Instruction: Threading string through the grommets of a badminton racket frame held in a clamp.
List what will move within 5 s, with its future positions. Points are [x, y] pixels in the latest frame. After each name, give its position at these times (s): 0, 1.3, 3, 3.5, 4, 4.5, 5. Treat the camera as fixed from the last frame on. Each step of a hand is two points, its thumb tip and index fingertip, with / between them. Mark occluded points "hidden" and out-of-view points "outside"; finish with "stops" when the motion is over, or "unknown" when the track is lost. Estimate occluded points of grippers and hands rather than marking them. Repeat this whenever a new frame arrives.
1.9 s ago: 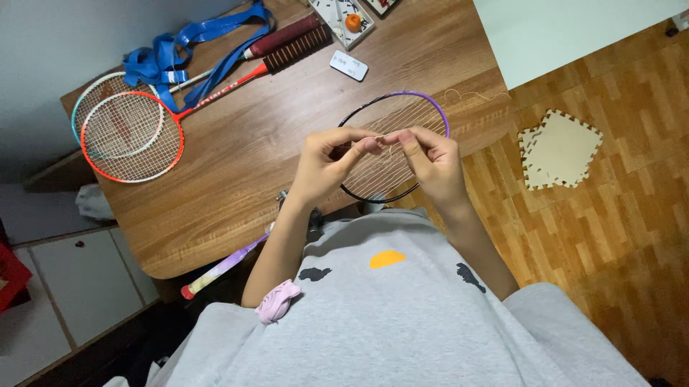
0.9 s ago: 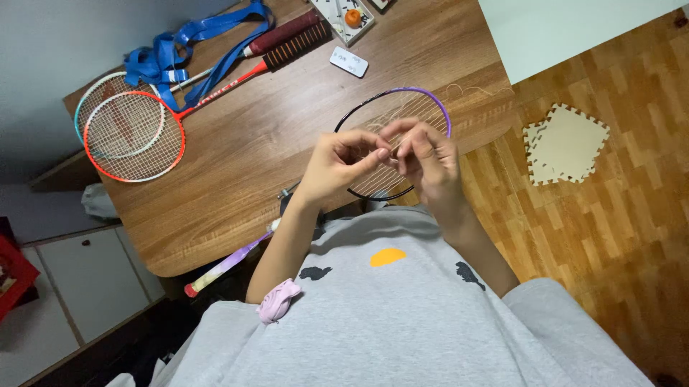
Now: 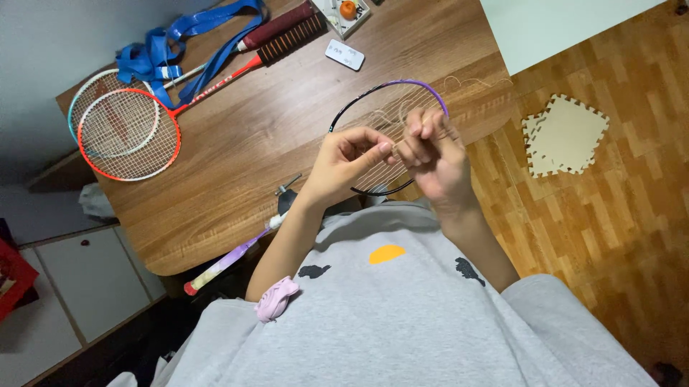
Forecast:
thin beige racket string: [397, 142] [412, 101] [576, 188] [514, 151] [542, 163] [535, 91] [514, 144]
left hand: [386, 149]/[392, 147] [244, 143]/[222, 136] [474, 132]/[482, 119] [472, 117]/[471, 96] [503, 180]/[500, 169] outside [508, 182]/[514, 160]
right hand: [443, 115]/[428, 136] [422, 79]/[410, 88] outside [545, 173]/[534, 169] [554, 176]/[544, 180] [633, 205]/[623, 205] [515, 150]/[508, 155]

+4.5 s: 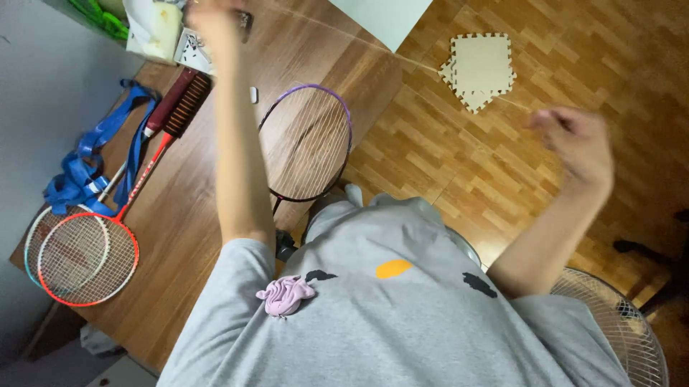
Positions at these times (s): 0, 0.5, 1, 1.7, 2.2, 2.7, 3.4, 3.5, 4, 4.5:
thin beige racket string: [398, 57] [404, 111] [433, 105] [382, 108] [347, 67] [376, 113] [412, 115] [390, 130] [339, 94] [369, 116]
left hand: outside [413, 148]/[412, 125] [119, 29]/[113, 32] outside/[2, 95] [271, 67]/[284, 55] [373, 140]/[366, 110] [187, 92]/[154, 68] [328, 137]/[319, 97] [194, 53]/[212, 72] [119, 59]/[114, 53]
right hand: [538, 114]/[531, 117] [410, 115]/[408, 122] [515, 105]/[509, 105] [509, 111]/[504, 106] [414, 102]/[406, 107] [382, 113]/[378, 113] [468, 121]/[463, 116] [416, 129]/[410, 131] [456, 124]/[450, 135] [432, 116]/[429, 134]

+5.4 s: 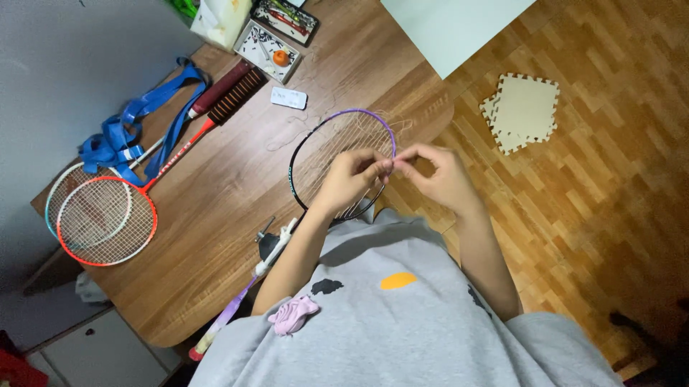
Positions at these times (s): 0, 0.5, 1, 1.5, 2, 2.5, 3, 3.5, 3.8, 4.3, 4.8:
thin beige racket string: [392, 160] [465, 126] [384, 78] [348, 107] [337, 115] [333, 119] [330, 118] [329, 118] [331, 120] [322, 124] [329, 144]
left hand: [388, 163]/[389, 170] [354, 126]/[359, 117] [330, 72]/[344, 43] [335, 108]/[337, 115] [328, 118]/[331, 126] [333, 140]/[326, 128] [331, 137]/[328, 133] [331, 137]/[329, 130] [334, 134]/[330, 130] [324, 134]/[316, 136] [337, 157]/[337, 162]
right hand: [397, 164]/[397, 159] [632, 129]/[617, 135] [423, 93]/[421, 90] [350, 109]/[350, 105] [342, 111]/[341, 111] [338, 113]/[336, 112] [330, 115]/[330, 112] [332, 115]/[332, 113] [333, 118]/[333, 115] [332, 96]/[330, 110] [319, 97]/[323, 74]

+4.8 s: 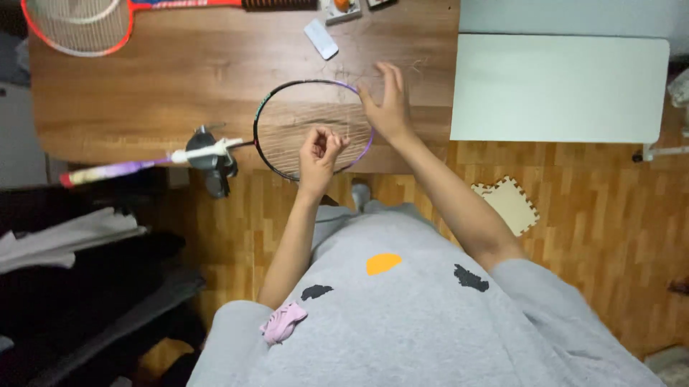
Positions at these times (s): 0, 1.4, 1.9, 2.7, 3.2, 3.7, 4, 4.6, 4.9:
thin beige racket string: [339, 124] [389, 163] stops
left hand: [336, 138]/[332, 142] [380, 181]/[386, 171] [388, 181]/[394, 169] [389, 182]/[395, 170] [392, 181]/[395, 169] [391, 180]/[394, 172] [390, 180]/[393, 168] stops
right hand: [365, 82]/[384, 68] [392, 166]/[387, 163] [396, 157]/[392, 156] [395, 162]/[392, 162] stops

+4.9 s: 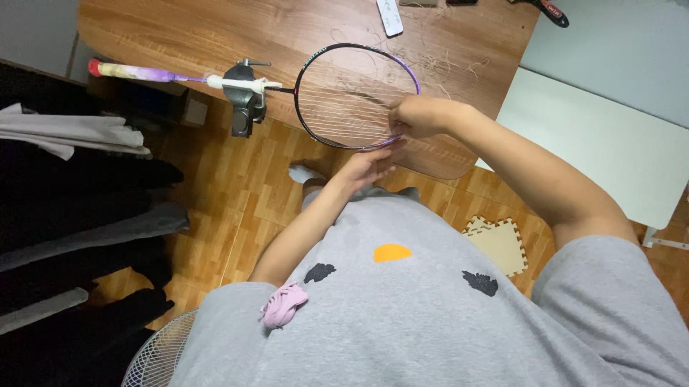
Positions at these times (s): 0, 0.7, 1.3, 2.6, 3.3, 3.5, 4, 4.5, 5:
thin beige racket string: [392, 127] [393, 128] [390, 129] [391, 133] [392, 194] [384, 169] [352, 151] [367, 162] [349, 142]
left hand: [389, 151]/[398, 140] [393, 155]/[400, 139] [381, 136]/[385, 133] [390, 142]/[398, 137] [387, 164]/[385, 168] [384, 168]/[392, 179] [324, 176]/[325, 177] [365, 143]/[374, 151] [322, 160]/[326, 161]
right hand: [398, 133]/[395, 130] [401, 130]/[395, 132] [395, 131]/[391, 127] [392, 131]/[389, 127] [412, 223]/[407, 243] [378, 246]/[373, 260] [373, 135]/[363, 135] [391, 244]/[381, 247] [365, 133]/[355, 131]

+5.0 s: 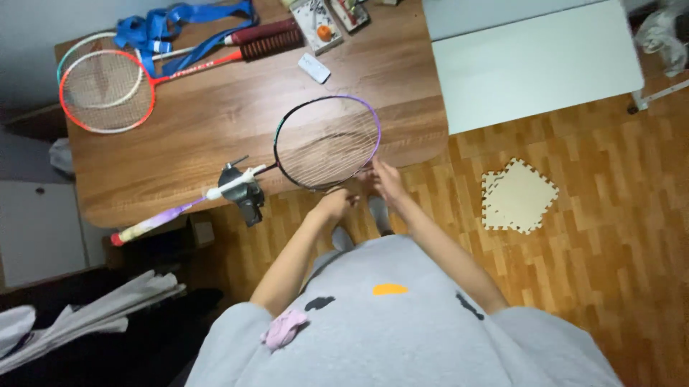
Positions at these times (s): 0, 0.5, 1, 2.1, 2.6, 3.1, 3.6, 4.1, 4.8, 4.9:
thin beige racket string: [368, 177] [389, 168] [383, 144] [384, 178] [377, 173] [398, 168] [423, 143] [441, 146] [388, 158] [388, 158]
left hand: [356, 205]/[359, 204] [385, 151]/[397, 154] [392, 238]/[395, 238] [379, 189]/[381, 176] [387, 244]/[389, 238] [408, 192]/[412, 191] [383, 229]/[387, 225] [385, 152]/[384, 150] [389, 162]/[385, 143] [390, 161]/[386, 144]
right hand: [377, 163]/[367, 165] [498, 256]/[493, 254] [392, 147]/[382, 152] [455, 229]/[456, 235] [385, 172]/[372, 174] [469, 256]/[473, 258] [460, 153]/[459, 162] [510, 170]/[511, 173] [395, 155]/[389, 158] [393, 155]/[388, 158]

